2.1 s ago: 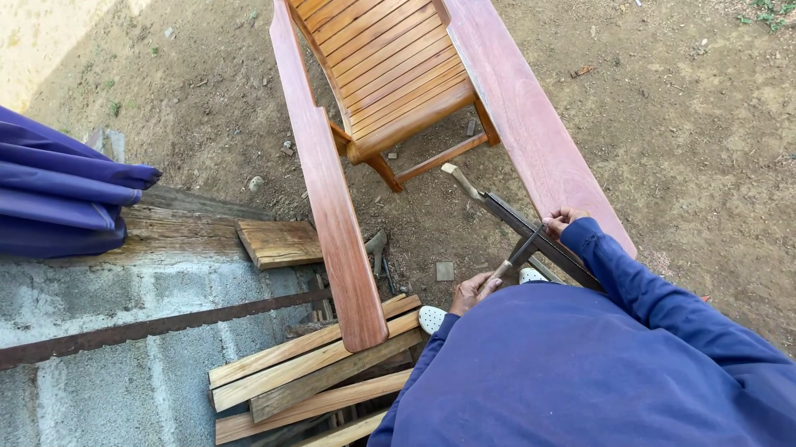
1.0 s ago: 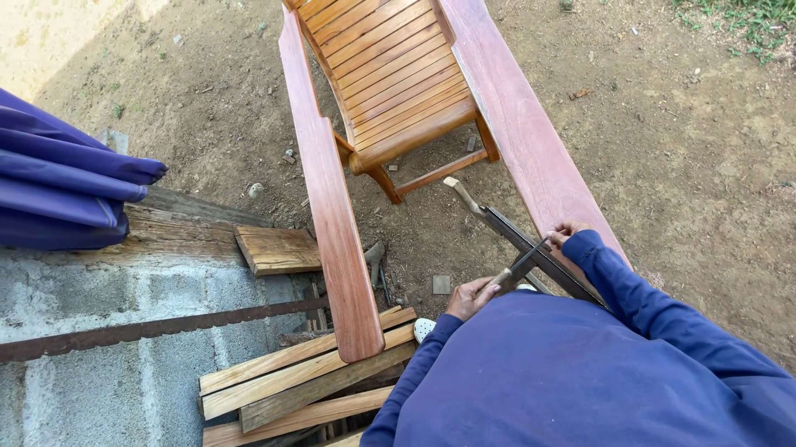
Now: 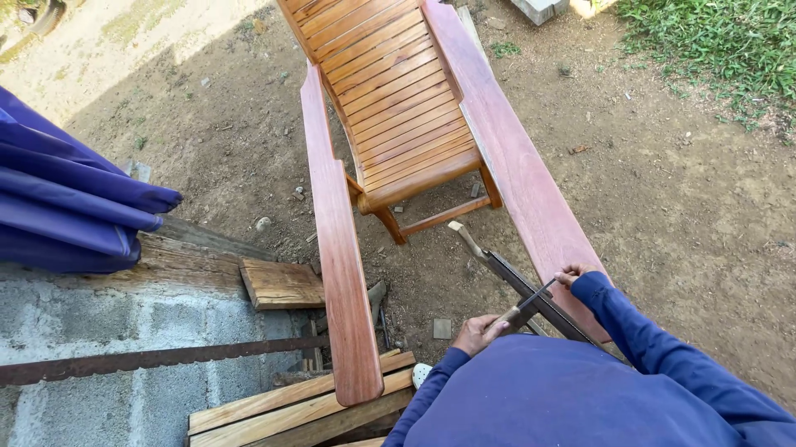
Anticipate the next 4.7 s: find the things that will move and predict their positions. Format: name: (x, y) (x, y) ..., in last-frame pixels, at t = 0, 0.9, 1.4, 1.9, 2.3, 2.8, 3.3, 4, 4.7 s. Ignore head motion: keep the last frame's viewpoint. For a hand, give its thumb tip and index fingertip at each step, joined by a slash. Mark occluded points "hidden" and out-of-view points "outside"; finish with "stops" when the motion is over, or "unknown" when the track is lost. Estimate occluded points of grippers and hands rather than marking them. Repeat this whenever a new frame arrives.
left hand: (507, 323)/(505, 315) (509, 327)/(507, 319) (523, 319)/(519, 312) (507, 332)/(506, 325) (506, 327)/(504, 320) (507, 329)/(507, 322) (517, 327)/(516, 322) (504, 325)/(501, 314) (516, 314)/(510, 303)
right hand: (553, 273)/(557, 274) (554, 277)/(558, 277) (568, 267)/(569, 268) (553, 279)/(555, 280) (557, 281)/(559, 283) (556, 279)/(557, 279) (563, 275)/(564, 277) (552, 274)/(553, 275) (562, 264)/(564, 266)

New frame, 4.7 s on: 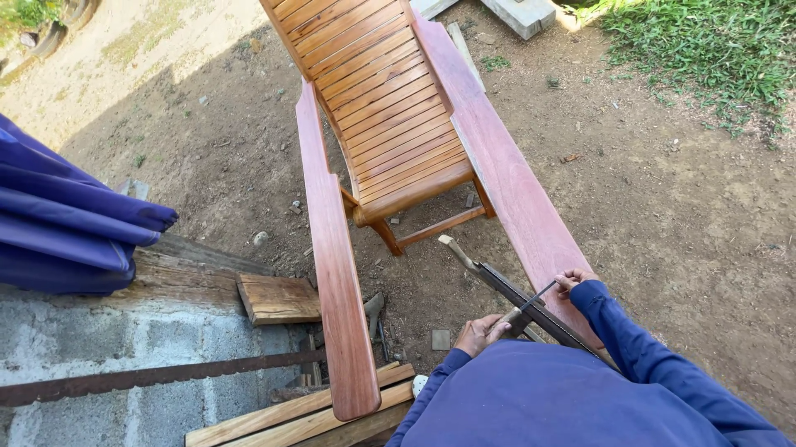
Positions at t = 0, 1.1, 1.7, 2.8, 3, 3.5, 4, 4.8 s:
metal file with wooden handle: (524, 307) (513, 322) (515, 314) (517, 310) (522, 306) (526, 303) (521, 305) (514, 308)
left hand: (509, 326)/(504, 316) (498, 339)/(493, 328) (500, 334)/(496, 323) (502, 330)/(499, 321) (506, 328)/(502, 319) (510, 323)/(504, 314) (502, 329)/(497, 321) (497, 332)/(493, 330)
right hand: (555, 275)/(557, 277) (544, 289)/(545, 290) (544, 280)/(545, 281) (546, 276)/(548, 278) (549, 273)/(551, 276) (555, 271)/(557, 273) (552, 276)/(550, 273) (542, 287)/(546, 272)

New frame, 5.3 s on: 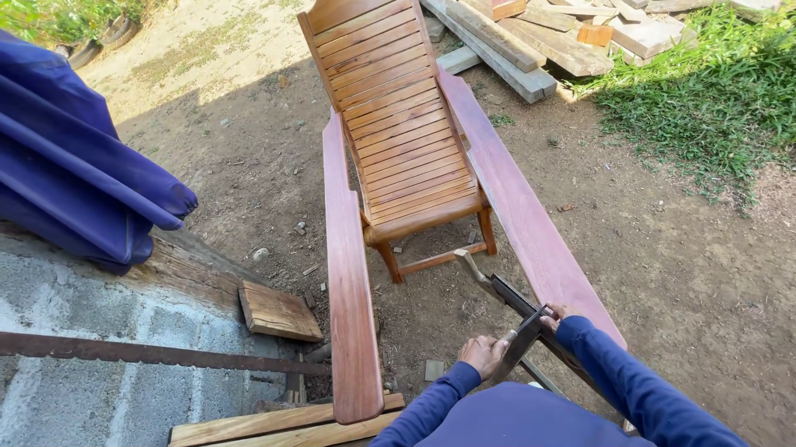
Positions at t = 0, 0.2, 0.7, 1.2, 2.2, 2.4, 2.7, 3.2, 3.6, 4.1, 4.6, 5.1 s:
metal file with wooden handle: (519, 328) (522, 327) (535, 324) (539, 325) (542, 321) (542, 324) (550, 324) (549, 321) (542, 328) (547, 327) (539, 339) (536, 333)
left hand: (506, 342)/(497, 349) (510, 340)/(503, 339) (528, 337)/(522, 330) (533, 338)/(527, 333) (538, 333)/(531, 326) (537, 335)/(530, 325) (544, 335)/(537, 330) (543, 335)/(535, 324) (537, 344)/(528, 333) (544, 345)/(532, 334) (534, 353)/(523, 341) (531, 347)/(520, 335)
right hand: (541, 318)/(546, 303) (543, 318)/(547, 302) (552, 321)/(557, 297) (553, 323)/(558, 299) (556, 313)/(560, 295) (556, 318)/(560, 300) (561, 317)/(568, 301) (566, 313)/(569, 296) (559, 322)/(561, 301) (561, 319)/(564, 300) (556, 331)/(559, 309) (557, 332)/(558, 308)

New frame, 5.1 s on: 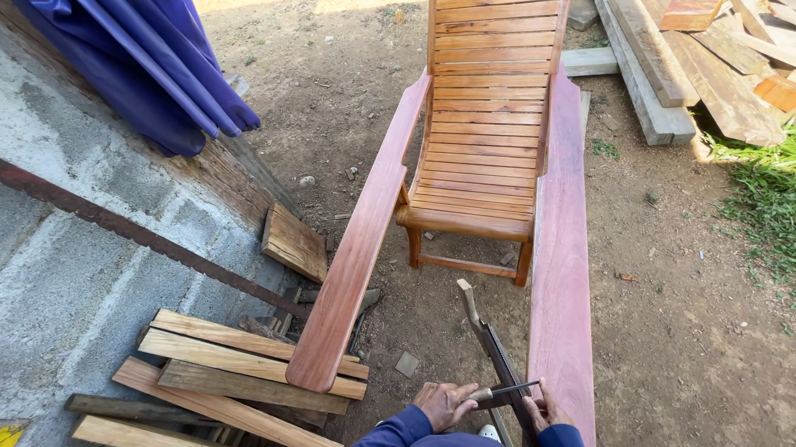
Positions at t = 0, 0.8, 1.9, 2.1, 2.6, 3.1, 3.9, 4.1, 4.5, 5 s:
metal file with wooden handle: (500, 391) (510, 386) (509, 382) (513, 381) (511, 379) (511, 379) (503, 370) (506, 386) (496, 379) (499, 380)
left hand: (478, 406)/(477, 387) (490, 398)/(489, 380) (487, 396)/(485, 379) (492, 395)/(490, 380) (489, 394)/(488, 376) (488, 393)/(487, 377) (478, 387)/(479, 368) (475, 395)/(479, 374) stops
right hand: (526, 399)/(542, 377) (535, 387)/(553, 369) (539, 379)/(550, 368) (541, 380)/(554, 366) (537, 382)/(554, 363) (535, 385)/(554, 362) (534, 377)/(547, 356) (539, 399)/(551, 377) (540, 397)/(549, 368) (537, 393)/(543, 366)

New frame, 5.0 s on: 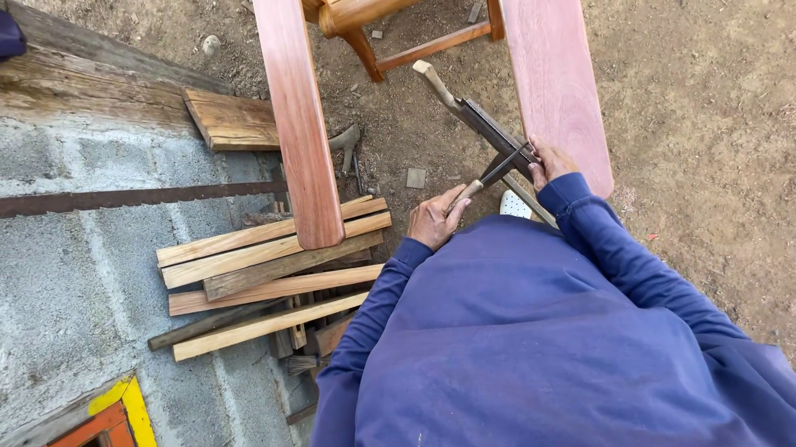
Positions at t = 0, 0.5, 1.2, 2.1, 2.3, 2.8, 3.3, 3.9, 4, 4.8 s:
metal file with wooden handle: (490, 175) (487, 177) (484, 181) (501, 166) (489, 178) (508, 155) (488, 177) (510, 155) (502, 164) (511, 153)
left hand: (468, 203)/(462, 186) (467, 204)/(461, 184) (467, 207)/(460, 188) (482, 190)/(479, 174) (470, 199)/(467, 183) (489, 179)/(486, 165) (470, 200)/(467, 183) (491, 180)/(489, 165) (482, 188)/(482, 174) (492, 179)/(489, 164)
right hand: (533, 166)/(532, 136) (532, 168)/(527, 139) (529, 171)/(524, 141) (542, 157)/(543, 127) (523, 169)/(532, 143) (526, 156)/(551, 117) (531, 169)/(531, 141) (560, 150)/(552, 120) (553, 156)/(543, 128) (561, 149)/(553, 116)

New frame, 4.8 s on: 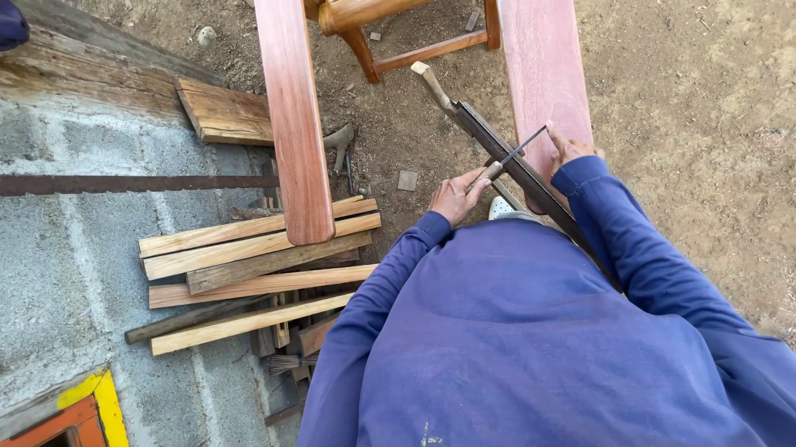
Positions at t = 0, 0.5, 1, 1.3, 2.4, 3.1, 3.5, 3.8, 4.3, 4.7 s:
metal file with wooden handle: (507, 158) (482, 178) (502, 162) (478, 182) (491, 172) (484, 180) (506, 163) (501, 166) (504, 165) (490, 178)
left hand: (488, 182)/(485, 167) (466, 200)/(462, 183) (482, 184)/(479, 168) (461, 203)/(458, 186) (472, 196)/(468, 177) (466, 203)/(461, 184) (486, 183)/(483, 168) (481, 186)/(479, 172) (483, 187)/(482, 175) (471, 200)/(472, 185)
right hand: (556, 157)/(549, 124) (536, 169)/(528, 145) (550, 156)/(544, 129) (534, 170)/(522, 148) (545, 166)/(534, 141) (539, 171)/(526, 150) (554, 160)/(548, 131) (552, 163)/(544, 133) (553, 164)/(544, 135) (543, 175)/(534, 145)

